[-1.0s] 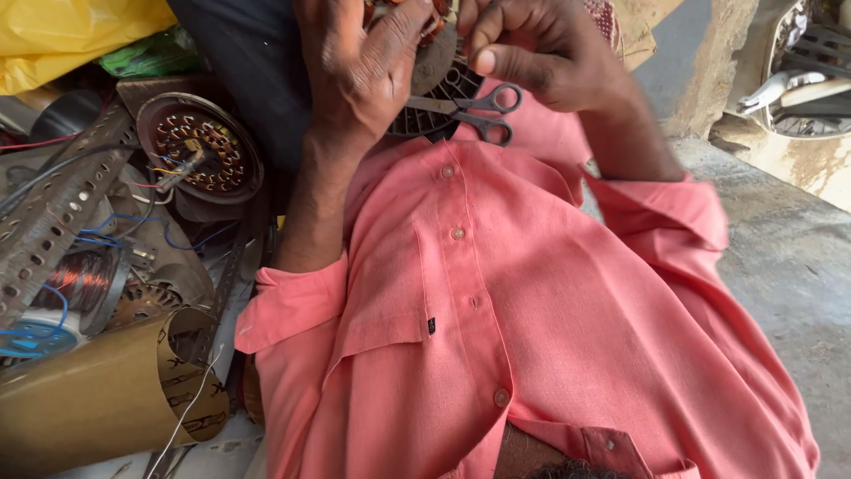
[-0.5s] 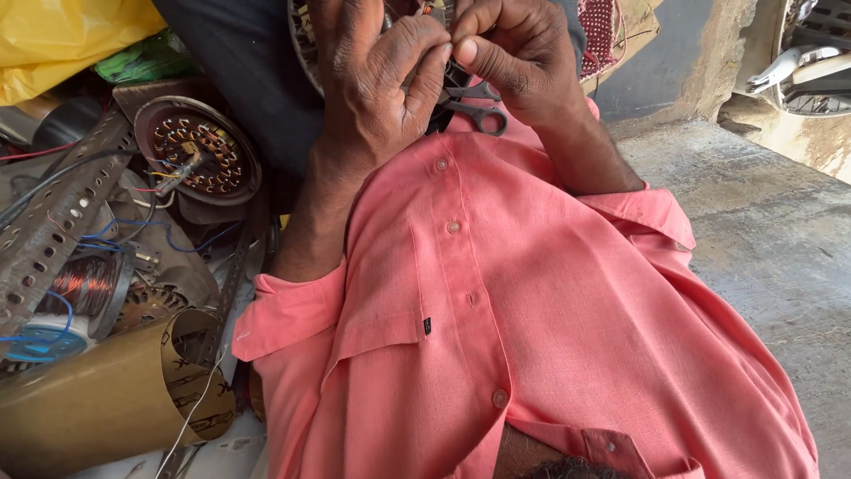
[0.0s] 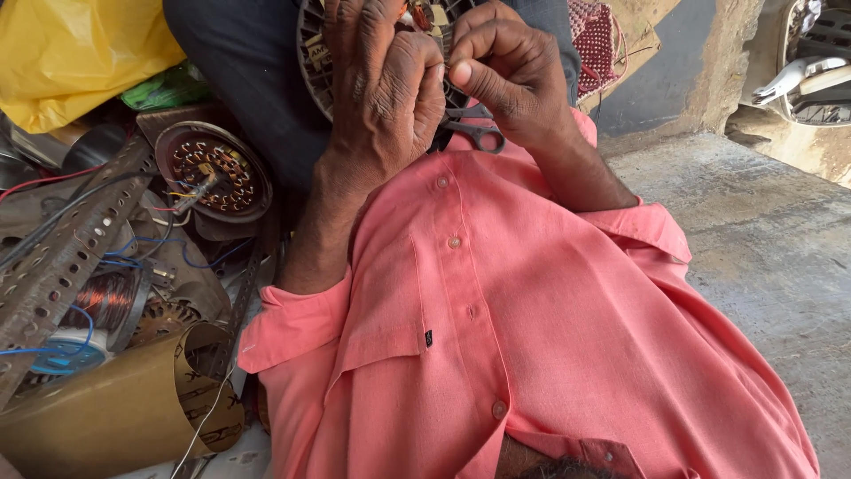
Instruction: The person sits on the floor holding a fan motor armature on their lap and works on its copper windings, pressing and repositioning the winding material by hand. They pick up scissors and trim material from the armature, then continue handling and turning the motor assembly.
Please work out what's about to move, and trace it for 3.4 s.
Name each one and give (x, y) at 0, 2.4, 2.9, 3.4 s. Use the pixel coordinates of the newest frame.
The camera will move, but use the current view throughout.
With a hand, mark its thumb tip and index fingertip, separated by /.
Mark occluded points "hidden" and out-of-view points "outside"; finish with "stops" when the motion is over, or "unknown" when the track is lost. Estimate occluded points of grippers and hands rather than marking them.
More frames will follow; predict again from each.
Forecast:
copper-wound fan motor armature: (399, 27) (375, 40) (380, 36) (403, 68)
left hand: (436, 56)/(428, 53) (391, 53)/(392, 30) (394, 62)/(385, 30) (381, 80)/(371, 9)

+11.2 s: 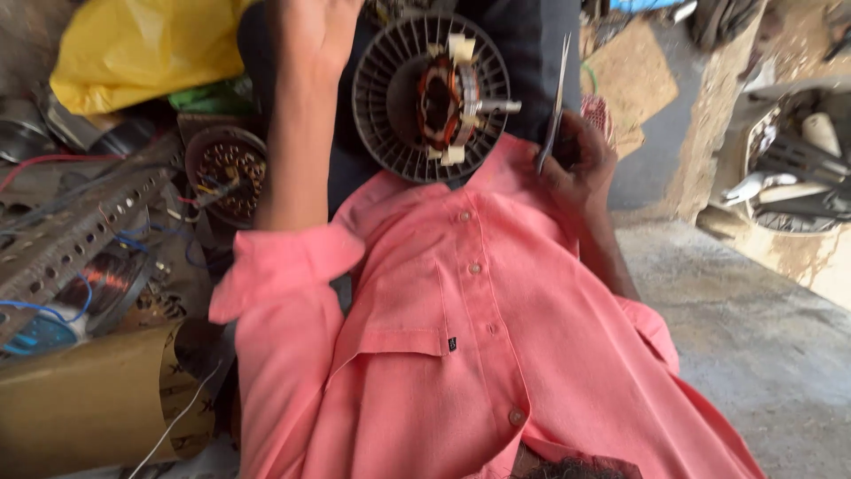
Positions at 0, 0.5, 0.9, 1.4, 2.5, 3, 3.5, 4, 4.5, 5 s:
copper-wound fan motor armature: (449, 102) (449, 102) (456, 110) (464, 124) hidden (459, 119) (452, 117) (452, 114) (448, 95) (445, 89)
black-handled scissors: (555, 109) (558, 111) (562, 126) (542, 133) (525, 107) (602, 124) (591, 129) (528, 141) (502, 131) (504, 129)
right hand: (531, 151)/(555, 112) (534, 146)/(552, 112) (536, 158)/(560, 119) (556, 167)/(560, 120) (543, 136)/(542, 95) (576, 166)/(604, 125) (562, 169)/(596, 120) (546, 179)/(551, 132) (523, 168)/(508, 114) (522, 170)/(506, 109)

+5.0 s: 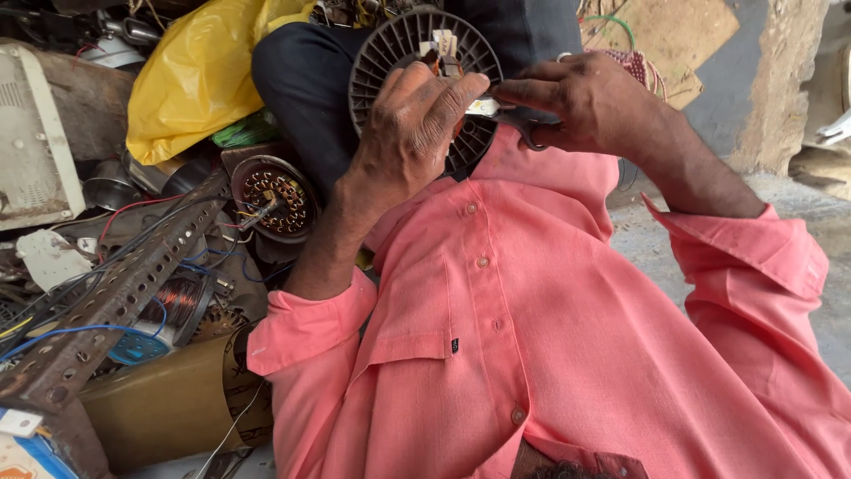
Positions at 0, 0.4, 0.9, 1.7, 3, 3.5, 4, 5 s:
copper-wound fan motor armature: (441, 82) (446, 101) (440, 101) (442, 109) (443, 93) (443, 98) (443, 106) (443, 121)
black-handled scissors: (500, 112) (506, 99) (589, 88) (533, 124) (494, 112) (533, 80) (611, 88) (520, 118)
left hand: (457, 106)/(477, 78) (438, 60)/(436, 34) unknown
right hand: (526, 149)/(497, 91) (535, 134)/(524, 84) (589, 139)/(602, 92) (554, 159)/(555, 114) (522, 153)/(498, 97) (543, 131)/(541, 70) (600, 130)/(621, 85) (546, 147)/(541, 108)

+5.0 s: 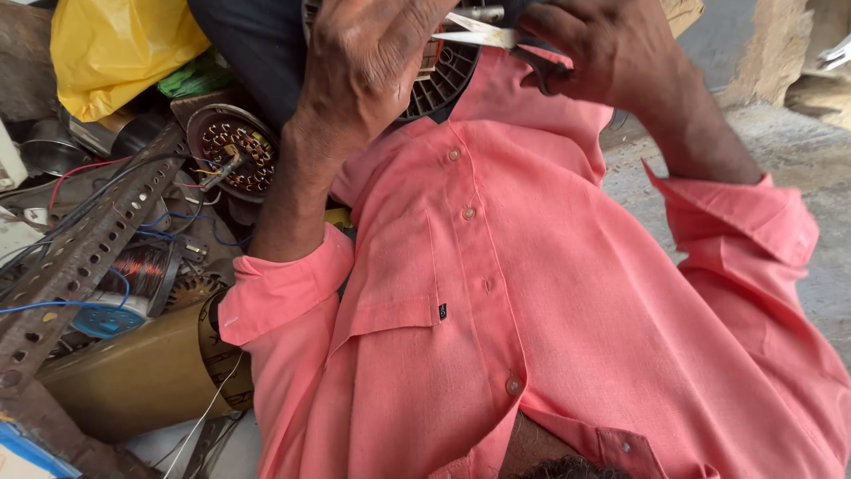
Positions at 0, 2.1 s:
black-handled scissors: (507, 39) (528, 24)
left hand: (404, 31)/outside (418, 9)/outside
right hand: (537, 74)/(531, 25) (547, 88)/(541, 10)

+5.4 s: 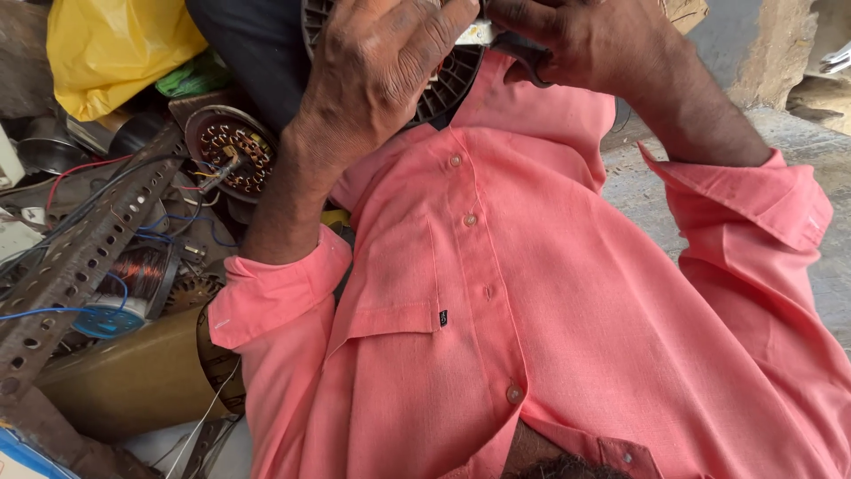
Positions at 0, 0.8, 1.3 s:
black-handled scissors: (492, 37) (513, 26) (542, 26)
right hand: (518, 69)/(496, 15) (533, 75)/(537, 8) (557, 89)/(555, 5)

